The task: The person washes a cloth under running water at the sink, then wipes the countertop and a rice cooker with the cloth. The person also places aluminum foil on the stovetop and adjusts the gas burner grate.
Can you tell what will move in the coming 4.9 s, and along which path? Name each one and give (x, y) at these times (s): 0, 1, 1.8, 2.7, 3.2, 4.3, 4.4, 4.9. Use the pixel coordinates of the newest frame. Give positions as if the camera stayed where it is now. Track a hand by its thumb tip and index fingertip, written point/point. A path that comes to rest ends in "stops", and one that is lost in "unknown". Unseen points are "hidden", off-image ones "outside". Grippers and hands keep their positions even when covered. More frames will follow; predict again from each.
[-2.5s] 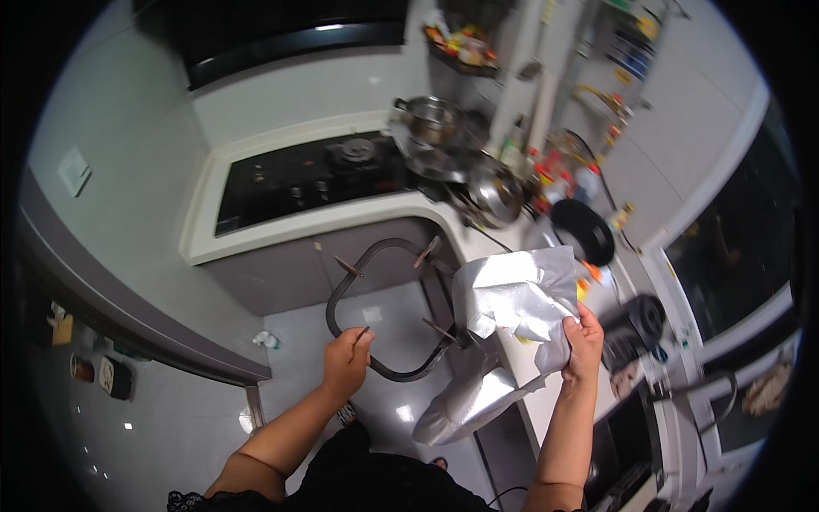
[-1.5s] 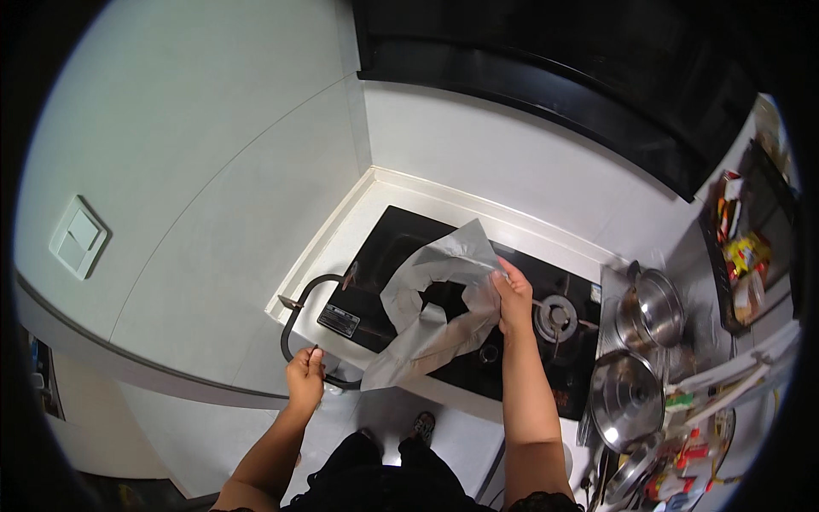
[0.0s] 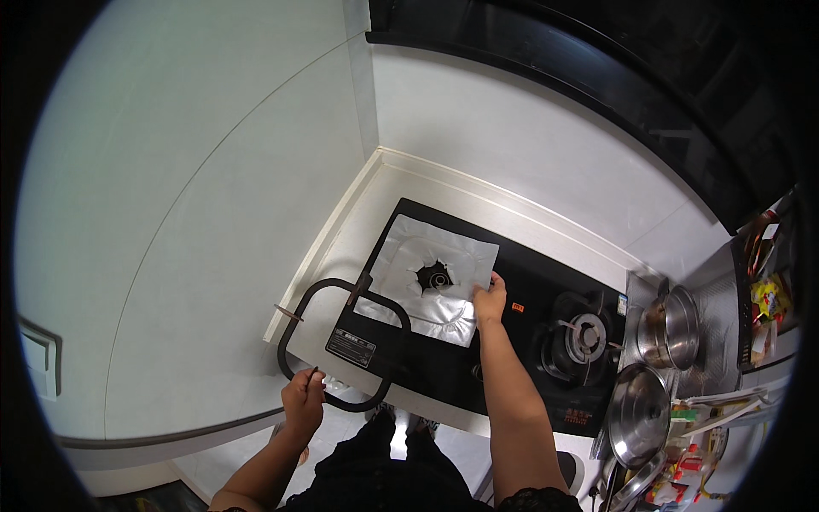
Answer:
black square burner grate: (344, 343) (348, 347) (355, 340) (367, 330) (444, 354) (556, 449) (559, 468) (550, 499)
aluminum foil burner liner: (430, 279) (384, 203) (465, 178) (493, 215) stops
left hand: (317, 374)/(321, 376) (332, 374)/(335, 377) (334, 371)/(337, 373) (331, 352)/(334, 356) (402, 372)/(404, 373) (524, 482)/(522, 477) (527, 496)/(525, 491) outside/(518, 511)
right hand: (476, 283)/(488, 271) (417, 189)/(427, 175) (510, 185)/(518, 175) (538, 253)/(552, 246) (519, 408)/(522, 393) (533, 499)/(542, 489) outside/(541, 505) outside

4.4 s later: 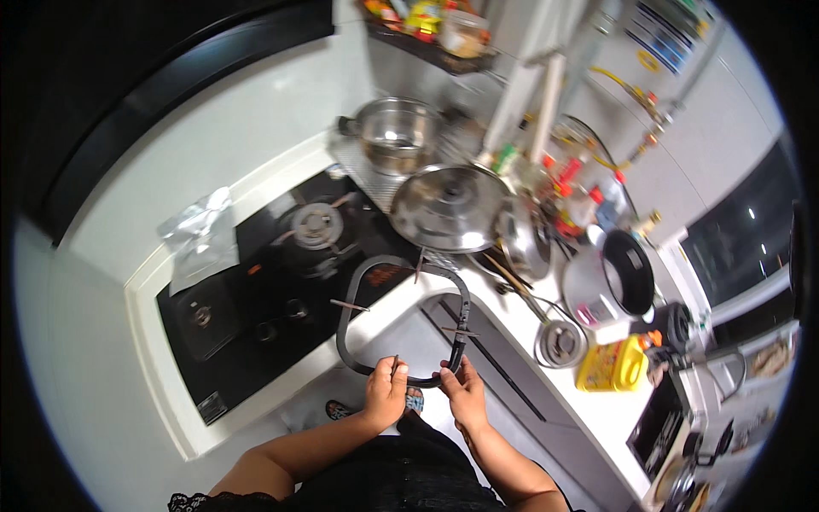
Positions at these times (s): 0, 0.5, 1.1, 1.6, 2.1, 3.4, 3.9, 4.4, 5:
black square burner grate: (403, 320) (456, 341) (456, 343) (451, 346) (373, 343) (209, 407) (213, 403) (215, 401) (208, 402)
round metal burner head: (561, 343) (561, 343) (552, 344) (552, 349) (486, 345) (200, 310) (202, 305) (202, 304) (190, 315)
left hand: (404, 367)/(402, 364) (449, 378)/(446, 377) (450, 378)/(448, 378) (445, 381)/(443, 381) (363, 391)/(364, 391) (222, 435)/(228, 436) (225, 431)/(231, 431) (229, 432)/(226, 431) (185, 332)/(182, 328)
right hand: (443, 370)/(449, 354) (554, 361)/(563, 359) (558, 353)/(564, 361) (565, 356)/(564, 358) (504, 350)/(502, 345) (210, 305)/(212, 301) (212, 299)/(213, 295) (212, 298)/(213, 292) (198, 303)/(194, 293)

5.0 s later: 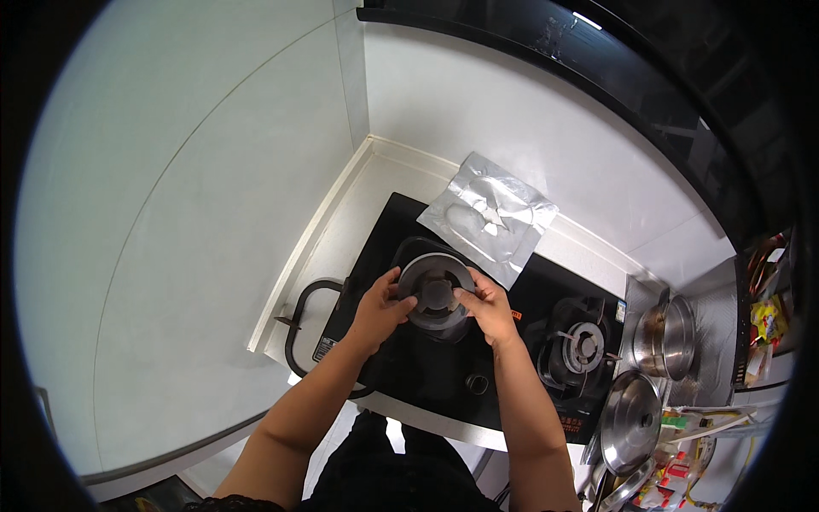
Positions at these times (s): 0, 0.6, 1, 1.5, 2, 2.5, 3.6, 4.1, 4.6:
left hand: (413, 297)/(404, 275) (411, 306)/(404, 291) (416, 304)/(408, 291) (417, 302)/(410, 290) (417, 305)/(409, 296) (418, 301)/(411, 297) (410, 297)/(399, 292) stops

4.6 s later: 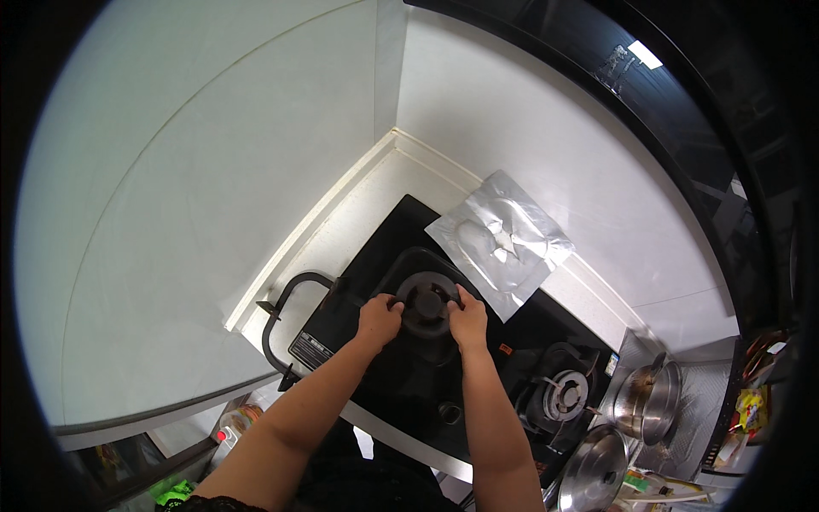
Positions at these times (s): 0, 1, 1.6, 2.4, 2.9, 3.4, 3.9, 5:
aluminum foil burner liner: (500, 241) (500, 241) (500, 241) (500, 241) (500, 241) (502, 241) (499, 243) (561, 382)
left hand: (398, 304)/(392, 298) (404, 312)/(398, 304) (403, 311)/(395, 298) (403, 311)/(394, 302) (402, 308)/(390, 296) (403, 328)/(386, 304) (403, 333)/(390, 311) (397, 342)/(388, 321)
right hand: (451, 302)/(458, 286) (457, 316)/(465, 300) (452, 321)/(462, 311) (450, 319)/(460, 305) (461, 316)/(464, 315) (514, 290)/(532, 304) (534, 284)/(533, 289) (589, 426)/(589, 429)

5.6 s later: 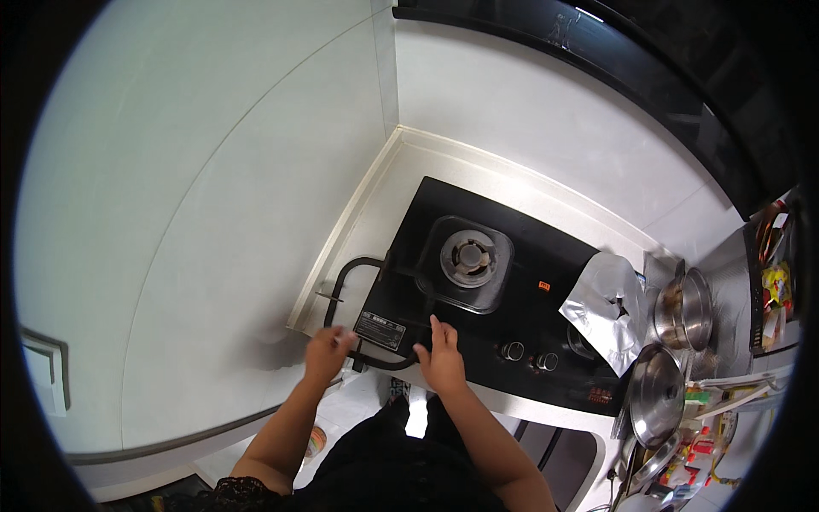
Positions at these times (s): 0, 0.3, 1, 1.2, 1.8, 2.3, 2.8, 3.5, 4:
black square burner grate: (379, 314) (379, 314) (420, 276) (461, 258) (467, 261) stops
left hand: (351, 338)/(341, 332) (370, 370)/(366, 351) (409, 353)/(408, 333) (450, 324)/(449, 305) (455, 315)/(455, 299) (457, 318)/(457, 301) (415, 243)/(411, 219) (424, 236)/(421, 213) (445, 304)/(442, 295)
right hand: (417, 348)/(432, 321) (429, 329)/(429, 320) (491, 296)/(494, 291) (527, 276)/(531, 271) (517, 276)/(521, 270) (517, 276)/(519, 271) (503, 297)/(513, 295) (499, 299)/(508, 297) (480, 350)/(496, 330)

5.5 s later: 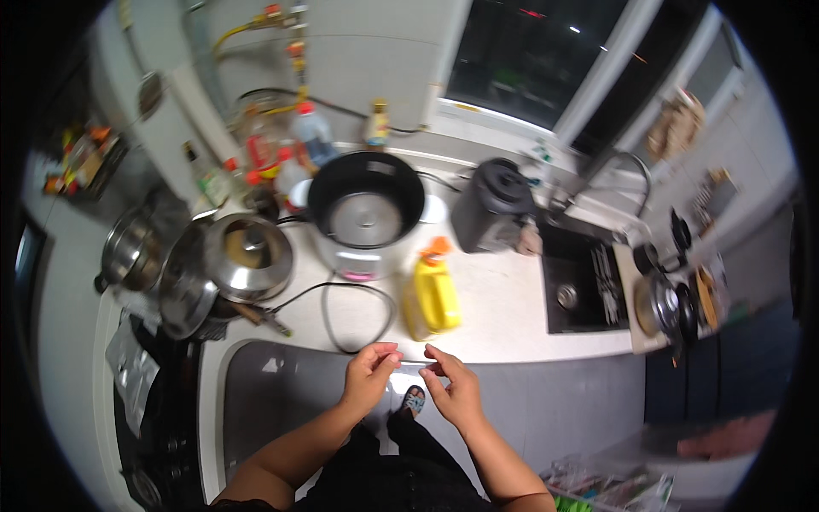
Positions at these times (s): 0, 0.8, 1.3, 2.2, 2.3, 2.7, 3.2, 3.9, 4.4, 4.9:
pinkish-gray cleaning cloth: (529, 238) (520, 226) (529, 280) (515, 226) (525, 244) (513, 211) (562, 301) (563, 322) (482, 319) (610, 321)
left hand: (394, 356)/(395, 347) (515, 318)/(502, 305) (477, 299)/(465, 288) (487, 310)/(478, 298) (489, 313)/(481, 302) (502, 316)/(494, 307) (509, 321)/(500, 310) (498, 349)/(488, 339) (478, 367)/(469, 357) (483, 354)/(477, 337)
right hand: (425, 371)/(430, 345) (512, 252)/(524, 221) (504, 325)/(503, 309) (508, 238)/(508, 224) (517, 258)/(513, 246) (512, 224)/(515, 208) (553, 317)/(544, 307) (552, 335)/(548, 330) (457, 344)/(451, 333) (603, 333)/(606, 323)

